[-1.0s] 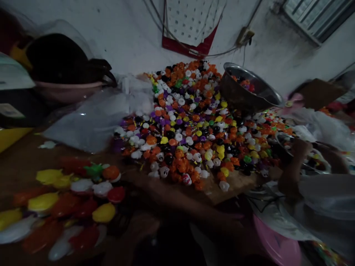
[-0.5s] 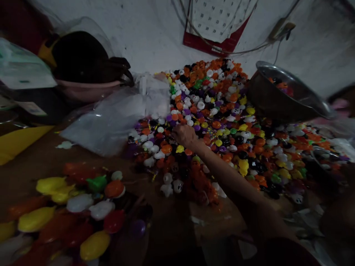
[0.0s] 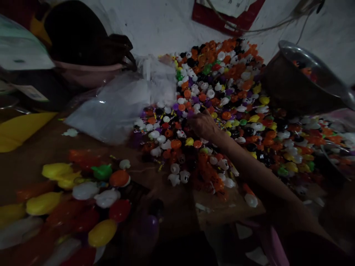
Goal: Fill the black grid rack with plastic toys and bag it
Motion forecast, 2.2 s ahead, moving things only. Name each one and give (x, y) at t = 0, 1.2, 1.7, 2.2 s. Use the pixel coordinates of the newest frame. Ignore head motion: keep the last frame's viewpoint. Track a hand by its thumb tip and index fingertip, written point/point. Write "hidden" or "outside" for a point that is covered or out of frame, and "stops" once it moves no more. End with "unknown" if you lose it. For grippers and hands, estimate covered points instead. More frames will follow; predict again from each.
yellow toy with purple base: hidden (151, 174) (150, 182) (140, 201)
red-capped stick toy: hidden (158, 164) (169, 168) (159, 182)
right hand: (192, 125)/(190, 129) (209, 104)/(207, 111) (167, 132)/(162, 123) (168, 190)/(166, 189)

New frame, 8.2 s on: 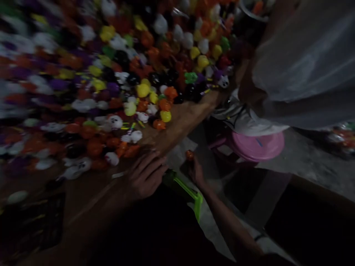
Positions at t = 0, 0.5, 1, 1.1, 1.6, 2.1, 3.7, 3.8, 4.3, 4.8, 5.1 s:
black grid rack: (30, 222) (30, 222) (30, 222) (30, 222) (30, 222) (30, 222) (30, 222) (30, 222) (30, 222) (29, 218) (42, 209)
pale yellow round-headed toy: hidden hidden hidden hidden hidden hidden outside outside outside (9, 245) (9, 247)
orange round-headed toy: (190, 155) (161, 124) (151, 115) (148, 113) (138, 103) (156, 100) (66, 184) stops
left hand: (157, 171)/(166, 166) (117, 132)/(124, 134) (98, 132)/(113, 132) (98, 131)/(114, 131) (102, 110)/(113, 109) (125, 98)/(125, 92) outside/(64, 226) outside/(58, 221) outside/(33, 254) (41, 251)/(46, 239) (55, 242)/(54, 231)
right hand: (189, 160)/(189, 153) (164, 138)/(164, 136) (142, 121)/(144, 123) (140, 120)/(145, 121) (132, 113)/(142, 116) (140, 114)/(152, 118) (70, 227)/(60, 229) (65, 219)/(60, 221) (76, 210)/(81, 211) (29, 244)/(48, 230) (29, 249)/(49, 235)

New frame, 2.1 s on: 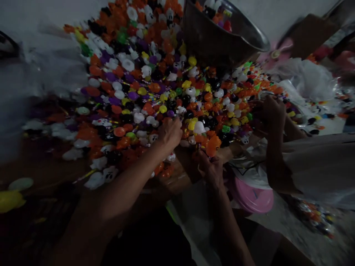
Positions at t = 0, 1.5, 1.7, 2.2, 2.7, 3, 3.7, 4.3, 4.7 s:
black grid rack: (42, 222) (42, 222) (42, 222) (42, 222) (32, 220) (44, 212) (45, 220) (24, 225) (37, 221)
pale yellow round-headed toy: hidden outside outside outside (36, 259) (17, 263) (9, 257) outside outside
orange round-headed toy: (211, 145) (92, 191) stops
left hand: (179, 130)/(177, 124) outside/(77, 246) outside/(71, 237) outside outside/(29, 263) outside/(38, 252) (39, 265)/(40, 253) outside/(24, 262) (43, 262)/(47, 254)
right hand: (198, 151)/(196, 153) (88, 249)/(69, 250) (84, 236)/(70, 238) (93, 227)/(94, 229) (25, 265)/(45, 248) outside/(38, 257) outside/(43, 261) (36, 264)/outside (120, 195)/(118, 190)

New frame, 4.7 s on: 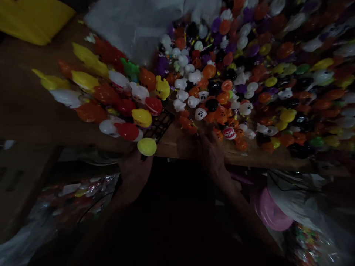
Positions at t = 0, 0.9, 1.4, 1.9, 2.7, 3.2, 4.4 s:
orange round-headed toy: (188, 125) (164, 132) (144, 138) (150, 138) stops
white skull toy with orange base: hidden hidden hidden hidden (189, 115) (184, 117) (164, 126)

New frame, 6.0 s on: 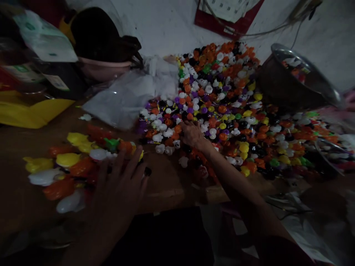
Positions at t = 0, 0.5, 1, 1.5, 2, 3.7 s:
orange pumpkin toy with black base: (190, 117) (195, 122) (202, 127) (173, 161) (164, 157) hidden
left hand: (143, 175)/(148, 165) (193, 162)/(192, 153) unknown

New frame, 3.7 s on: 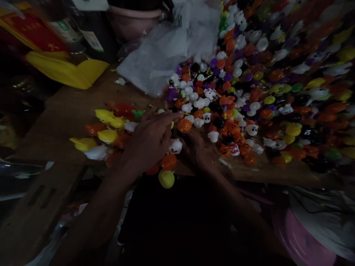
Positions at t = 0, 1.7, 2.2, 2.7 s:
black grid rack: (161, 144) (154, 150) (163, 149) (161, 148)
left hand: (168, 125)/(186, 117) (122, 176)/(125, 166) (139, 153)/(137, 153) (142, 146)/(140, 146)

